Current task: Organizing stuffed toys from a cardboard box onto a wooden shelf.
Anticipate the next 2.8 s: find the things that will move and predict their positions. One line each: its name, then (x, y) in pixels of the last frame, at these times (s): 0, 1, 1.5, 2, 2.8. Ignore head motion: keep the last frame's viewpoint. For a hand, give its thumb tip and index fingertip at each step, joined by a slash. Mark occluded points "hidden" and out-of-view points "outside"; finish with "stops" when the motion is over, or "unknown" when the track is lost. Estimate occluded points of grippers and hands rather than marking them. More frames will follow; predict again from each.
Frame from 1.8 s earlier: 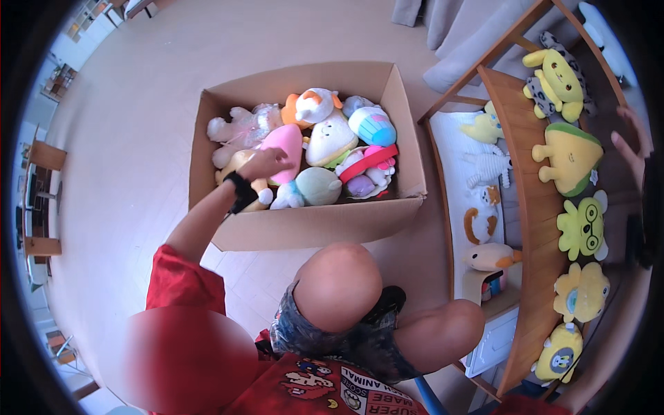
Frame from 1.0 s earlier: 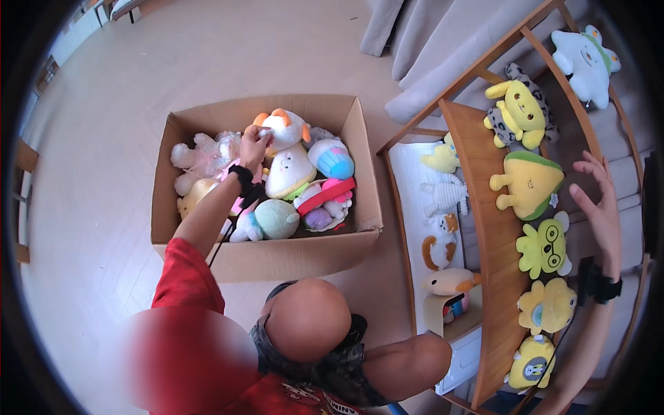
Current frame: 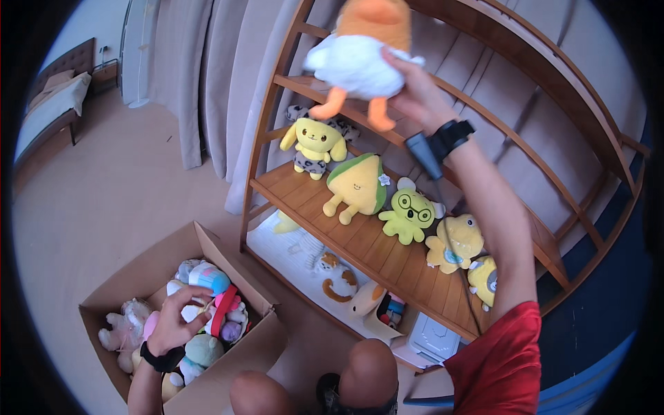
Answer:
orange and white duck plush: (365, 50) (408, 81) stops
gray cat cupcake plush: (204, 276) (204, 276) (204, 276) (204, 276) (203, 224)
left hand: (207, 319)/(210, 295) (200, 341)/(203, 328) (142, 337)/(142, 332) (178, 315)/(180, 320) (208, 270)/(209, 253)
right hand: (380, 51)/(366, 51) (414, 90)/(424, 96) (442, 89)/(441, 96) (450, 144)/(453, 138) (302, 268)/(303, 213)

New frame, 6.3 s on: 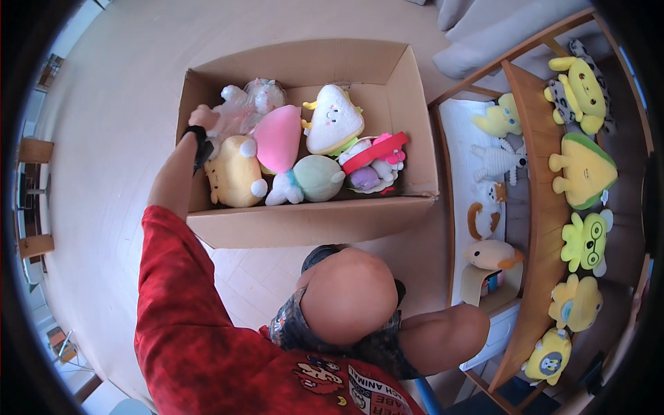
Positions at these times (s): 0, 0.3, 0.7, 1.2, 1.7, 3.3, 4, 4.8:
fluffy white lamb plush: (244, 109) (230, 84) (518, 168) hidden hidden hidden hidden hidden
mint green and white bear plush: (310, 179) (310, 179) (310, 179) (310, 179) (310, 179) (318, 135) (618, 232) hidden
left hand: (216, 113)/(207, 113) (192, 68)/(206, 63) (369, 63)/(406, 16) (533, 309)/(566, 196) (403, 168)/(417, 158) (299, 164)/(316, 154) (552, 308)/(567, 254) (428, 257)/(449, 242)

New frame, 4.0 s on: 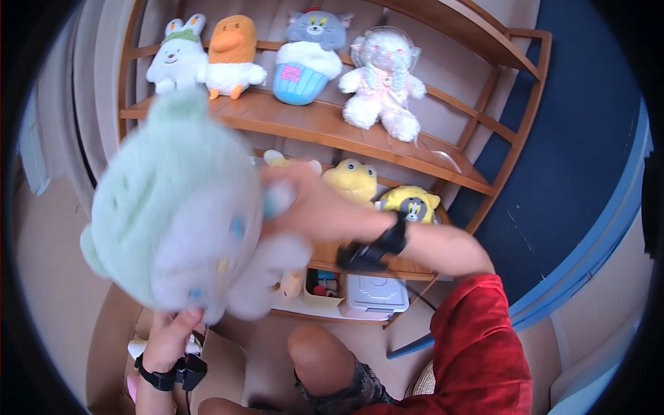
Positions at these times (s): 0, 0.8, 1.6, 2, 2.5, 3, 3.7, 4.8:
mint green and white bear plush: (192, 213) (455, 119) (446, 125) (443, 112) (447, 114) (440, 118) stops
red-handled basket of small plushies: (183, 353) (183, 353) (183, 353) (183, 353) (183, 353) (183, 353) (183, 355) (142, 328)
left hand: (197, 312)/(194, 276) (202, 367)/(204, 347) (178, 374)/(175, 360) (181, 370)/(179, 358) (170, 375)/(170, 361) (153, 388)/(150, 377) (181, 358)/(170, 351) (129, 332)/(126, 317)
right hand: (258, 235)/(249, 201) (467, 137)/(475, 129) (456, 128)/(440, 92) (454, 115)/(454, 78) (461, 130)/(463, 79) (449, 99)/(450, 74) (230, 290)/(224, 285) (180, 344)/(141, 294)

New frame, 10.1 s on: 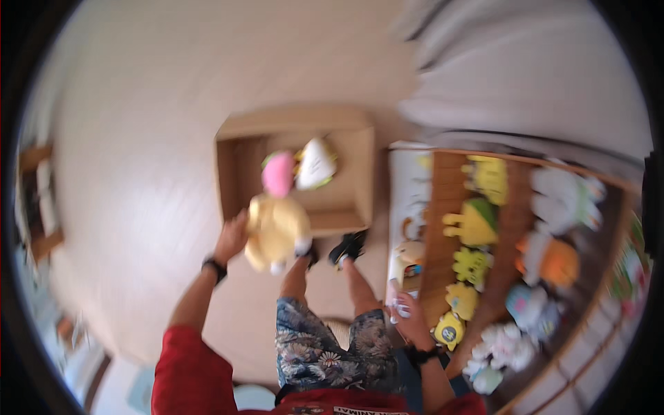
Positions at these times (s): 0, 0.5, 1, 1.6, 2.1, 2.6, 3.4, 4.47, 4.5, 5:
pale yellow dog plush: (276, 232) (552, 386) (589, 332) (587, 340) stops
pink bear burger plush: (278, 173) (278, 173) (278, 173) (278, 173) (278, 173) (278, 173) (262, 203) outside outside (545, 393)
left hand: (247, 231)/(248, 216) (404, 365)/(416, 307) (282, 279)/(285, 269) (254, 283)/(255, 286) (313, 258)/(311, 254) (281, 204)/(272, 202) (258, 209)/(247, 184) outside outside (534, 401)/(565, 387)
right hand: (390, 312)/(399, 297) (527, 397)/(561, 347) (569, 346)/(570, 340) (563, 363)/(571, 361) (456, 337)/(459, 321) (418, 322)/(419, 317) (402, 326)/(403, 323) outside/(522, 414) outside/(527, 411) (524, 408)/(528, 391)

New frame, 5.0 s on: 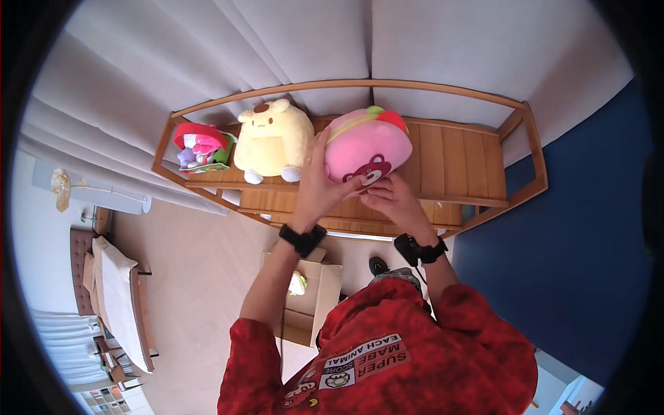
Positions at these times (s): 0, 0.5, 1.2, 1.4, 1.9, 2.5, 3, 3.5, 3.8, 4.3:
white triangle sandwich plush: (297, 282) (297, 282) (297, 282) (297, 282) (297, 282) (293, 284) (281, 291) (285, 264) (327, 272) (476, 151)
left hand: (358, 179)/(332, 130) (355, 173)/(355, 118) (265, 290)/(264, 286) (307, 324)/(308, 324) (297, 315)/(299, 316) (304, 293)/(306, 295) (291, 303)/(293, 306) (289, 297)/(291, 295) (324, 293)/(325, 287) (308, 304)/(303, 300)
right hand: (363, 196)/(378, 170) (390, 174)/(414, 131) (402, 212)/(409, 200) (378, 257)/(377, 251) (411, 299)/(413, 292) (428, 294)/(435, 291) (391, 289)/(394, 284) (309, 268)/(324, 242) (359, 283)/(376, 245) (496, 162)/(496, 129)

